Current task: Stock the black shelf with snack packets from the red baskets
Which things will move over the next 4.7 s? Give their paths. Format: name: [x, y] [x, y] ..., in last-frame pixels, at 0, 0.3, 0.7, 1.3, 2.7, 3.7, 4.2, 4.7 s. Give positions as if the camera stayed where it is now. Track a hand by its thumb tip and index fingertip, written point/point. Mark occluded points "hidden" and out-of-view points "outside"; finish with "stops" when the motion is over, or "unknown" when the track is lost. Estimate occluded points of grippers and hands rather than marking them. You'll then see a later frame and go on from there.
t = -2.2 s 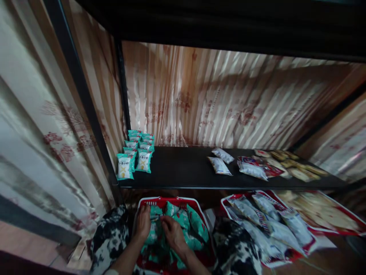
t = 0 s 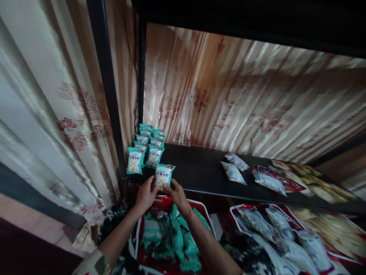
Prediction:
teal and white snack packet: [164, 176] [158, 167] [153, 164] stops
left hand: [155, 186]/[154, 176] [151, 182]/[151, 173] [149, 183]/[150, 174] [147, 180]/[149, 171] [148, 178]/[148, 167] [149, 177]/[151, 169] stops
right hand: [163, 183]/[163, 179] [158, 172]/[159, 169] [154, 170]/[159, 161] [152, 170]/[158, 161] [154, 166]/[157, 159] [169, 151]/[161, 147] [170, 147]/[162, 145] [170, 144]/[163, 144]

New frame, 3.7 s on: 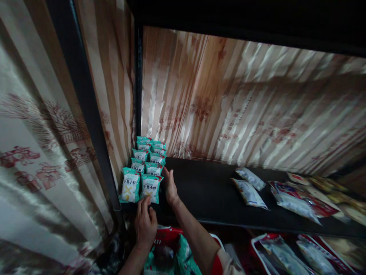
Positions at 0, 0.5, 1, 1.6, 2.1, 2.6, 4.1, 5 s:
teal and white snack packet: hidden hidden hidden hidden outside [171, 274] [214, 263] [187, 176]
left hand: [149, 208]/[151, 197] [150, 207]/[152, 198] [149, 205]/[152, 199] [153, 235]/[159, 232] outside outside/[170, 265] [213, 258]/[199, 240] [184, 189]/[181, 181]
right hand: [173, 171]/[162, 165] [173, 166]/[163, 161] [173, 161]/[165, 160] [202, 216]/[193, 213] outside outside outside/[214, 263] [189, 184]/[189, 179]

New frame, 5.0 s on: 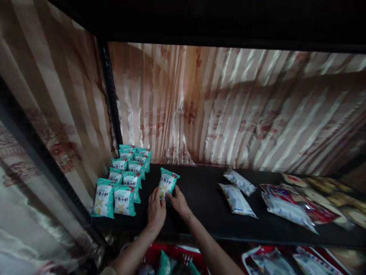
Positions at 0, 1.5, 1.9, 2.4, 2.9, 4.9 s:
teal and white snack packet: [167, 183] [155, 163] stops
teal and white snack packet: hidden hidden hidden hidden outside [174, 237]
left hand: [162, 198]/[161, 189] [155, 177]/[155, 171] [157, 192]/[158, 185] outside outside [166, 246]/[160, 222]
right hand: [168, 191]/[169, 186] [159, 170]/[162, 165] [163, 186]/[163, 181] outside outside [177, 262]/[174, 243]

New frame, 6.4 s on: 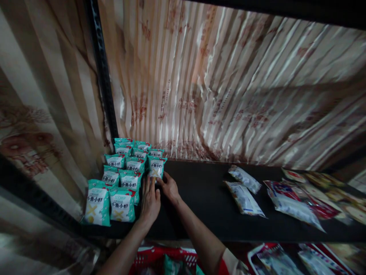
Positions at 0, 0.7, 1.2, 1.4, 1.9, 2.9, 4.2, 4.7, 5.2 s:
teal and white snack packet: hidden hidden hidden hidden hidden outside outside outside [176, 257]
left hand: [156, 191]/[154, 177] [155, 190]/[153, 177] [155, 191]/[152, 177] [154, 193]/[152, 178] [159, 229]/[164, 210] outside outside outside [173, 262]/[163, 240]
right hand: [158, 178]/[159, 172] [156, 178]/[160, 169] [156, 180]/[160, 171] [156, 183]/[160, 172] [165, 213]/[163, 202] outside outside outside outside/[177, 257]

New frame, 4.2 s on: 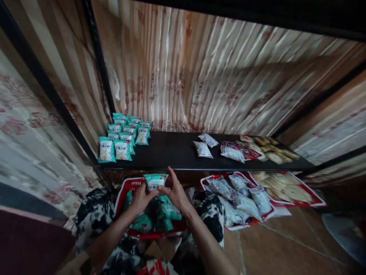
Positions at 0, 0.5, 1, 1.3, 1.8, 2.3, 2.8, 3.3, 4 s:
teal and white snack packet: [156, 183] [153, 178] [153, 163] [153, 149] [147, 141] [143, 139] stops
left hand: [156, 190]/[153, 186] [154, 181]/[151, 181] [152, 167]/[149, 163] [150, 157]/[146, 150] [147, 153]/[145, 145] [141, 151]/[142, 144] [143, 151]/[142, 144] [142, 153]/[142, 144] [145, 164]/[148, 155]
right hand: [160, 187]/[167, 168] [157, 186]/[157, 175] [155, 171]/[155, 165] [153, 157]/[154, 154] [149, 148]/[149, 148] [144, 145]/[146, 141] [144, 146]/[146, 142] [144, 146]/[148, 140] [149, 155]/[150, 150]

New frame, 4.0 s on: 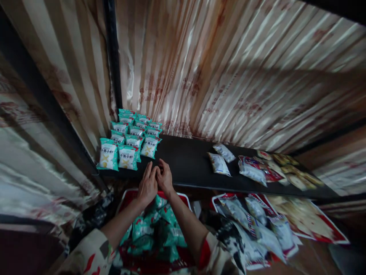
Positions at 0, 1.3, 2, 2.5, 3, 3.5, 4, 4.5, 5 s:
teal and white snack packet: hidden [169, 215] [171, 207] [170, 194] [163, 174] [157, 158] [149, 155] stops
left hand: [153, 179]/[157, 168] [164, 219]/[169, 214] [167, 195]/[168, 195] [160, 198]/[164, 190] [154, 191]/[158, 178] [151, 177]/[155, 164] [147, 174]/[148, 161] stops
right hand: [159, 168]/[160, 160] [176, 222]/[172, 215] [172, 214]/[174, 198] [172, 202]/[171, 193] [164, 182]/[164, 177] [158, 164]/[158, 161] [151, 160]/[154, 153] stops

